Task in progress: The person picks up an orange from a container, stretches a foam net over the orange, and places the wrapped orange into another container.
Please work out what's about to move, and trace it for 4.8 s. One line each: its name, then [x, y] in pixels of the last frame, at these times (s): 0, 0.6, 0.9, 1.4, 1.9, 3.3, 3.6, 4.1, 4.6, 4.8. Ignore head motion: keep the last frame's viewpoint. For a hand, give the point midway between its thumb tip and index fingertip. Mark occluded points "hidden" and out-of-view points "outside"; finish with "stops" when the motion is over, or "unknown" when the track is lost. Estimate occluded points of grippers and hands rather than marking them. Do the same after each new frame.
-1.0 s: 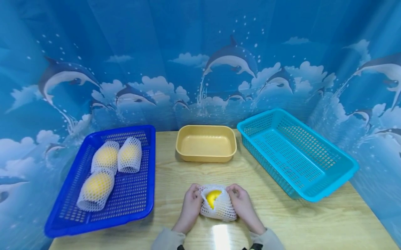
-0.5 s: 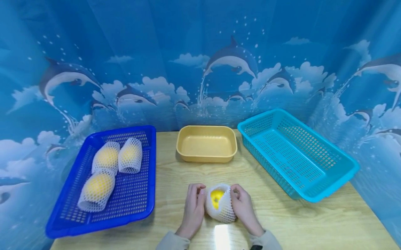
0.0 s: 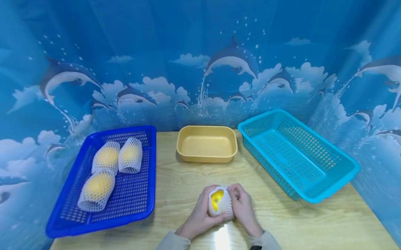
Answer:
orange in white foam net: [220, 203] [211, 198] [211, 198] [210, 198] [210, 200] [215, 199] [211, 199] [203, 202] [181, 203] [167, 199]
left hand: [223, 202] [215, 195] [216, 197] [214, 197] [212, 194] [208, 192] [205, 190] [205, 195] [182, 194] [169, 189]
right hand: [228, 189] [218, 191] [219, 191] [220, 191] [222, 190] [226, 196] [224, 197] [217, 198] [193, 182] [178, 179]

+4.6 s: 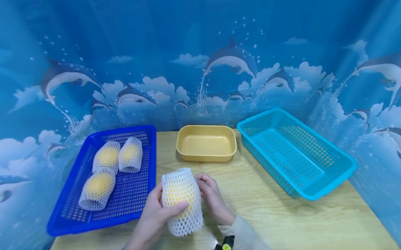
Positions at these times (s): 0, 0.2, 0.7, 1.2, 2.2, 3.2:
orange in white foam net: [181, 201] [168, 196] [139, 177] [117, 165] [127, 190] [128, 188]
left hand: [182, 192] [169, 187] [140, 169] [117, 157] [128, 181] [127, 177]
right hand: [193, 181] [178, 178] [158, 181] [154, 177] stops

